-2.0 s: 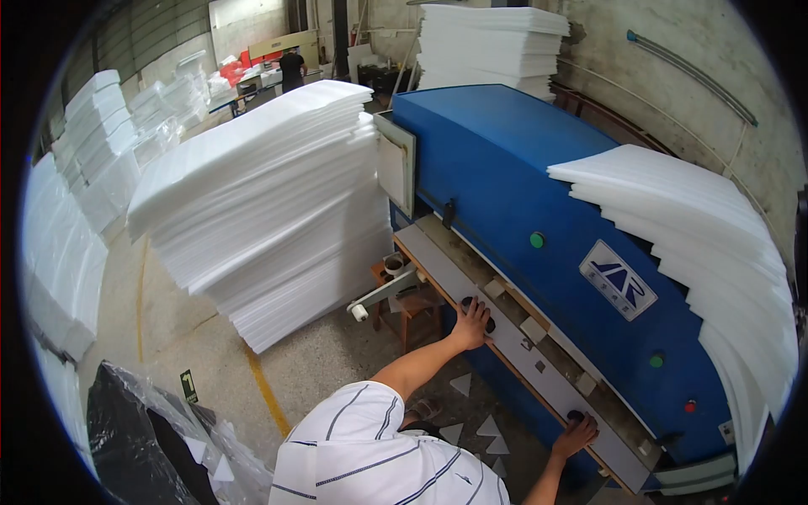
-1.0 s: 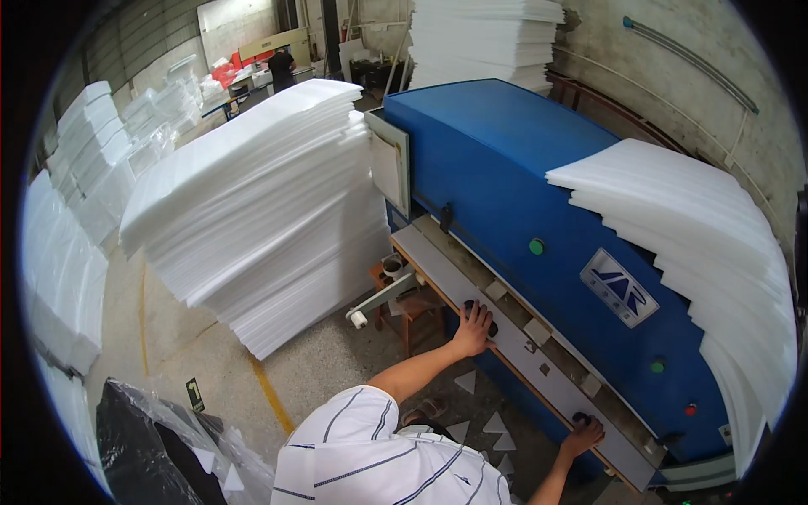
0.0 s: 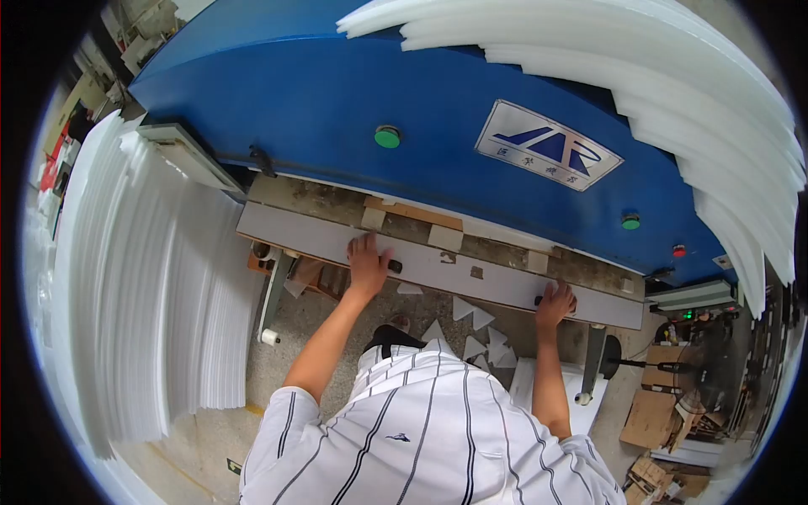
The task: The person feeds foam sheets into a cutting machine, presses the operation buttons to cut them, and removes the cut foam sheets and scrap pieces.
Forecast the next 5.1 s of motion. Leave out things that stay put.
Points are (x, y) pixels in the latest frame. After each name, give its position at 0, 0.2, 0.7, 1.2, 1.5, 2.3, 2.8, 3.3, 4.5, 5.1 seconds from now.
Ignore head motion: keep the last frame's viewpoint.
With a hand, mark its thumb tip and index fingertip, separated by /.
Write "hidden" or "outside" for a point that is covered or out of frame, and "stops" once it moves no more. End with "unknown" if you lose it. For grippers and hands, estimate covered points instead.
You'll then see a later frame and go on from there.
white foam sheet: (477, 227) (477, 227) (465, 222) (469, 226) (472, 252) (479, 249) stops
left hand: (392, 250)/(375, 230) (381, 203)/(365, 195) (381, 174)/(386, 174) (365, 191)/(364, 181) (364, 239)/(358, 226) (376, 232)/(368, 218) (376, 233)/(371, 229) (433, 119)/(380, 72) (411, 292)/(388, 265) (463, 323)/(446, 298)
right hand: (551, 282)/(560, 277) (550, 247)/(563, 238) (560, 225)/(565, 221) (554, 247)/(556, 239) (546, 281)/(548, 272) (553, 278)/(551, 276) (553, 278)/(553, 273) (658, 213)/(692, 217) (578, 305)/(590, 298) (586, 309)/(598, 301)

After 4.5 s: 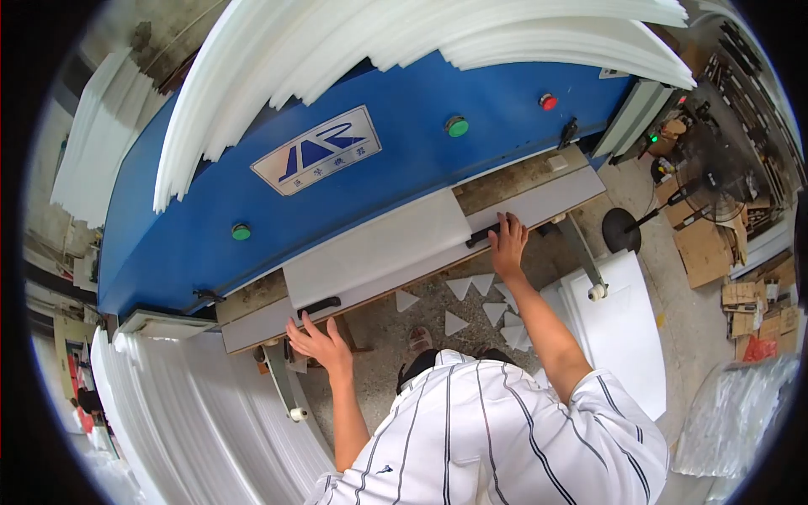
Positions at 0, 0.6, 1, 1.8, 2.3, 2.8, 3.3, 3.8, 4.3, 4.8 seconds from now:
white foam sheet: (376, 250) (376, 250) (376, 250) (376, 250) (366, 253) (376, 254) (380, 272) (395, 271) (393, 272) (383, 271)
left hand: (328, 319)/(303, 313) (362, 319)/(341, 310) (324, 316)/(304, 310) (300, 291)/(296, 292) (285, 271)/(282, 259) (284, 254)/(284, 244) (304, 292)/(301, 274) (317, 305)/(313, 286) (318, 305)/(313, 285) (235, 241)/(207, 240)
right hand: (491, 230)/(501, 214) (496, 228)/(504, 212) (495, 226)/(503, 211) (480, 227)/(489, 210) (453, 203)/(455, 190) (456, 188)/(451, 190) (461, 221)/(452, 225) (466, 232)/(459, 236) (463, 227)/(459, 233) (445, 134)/(474, 99)

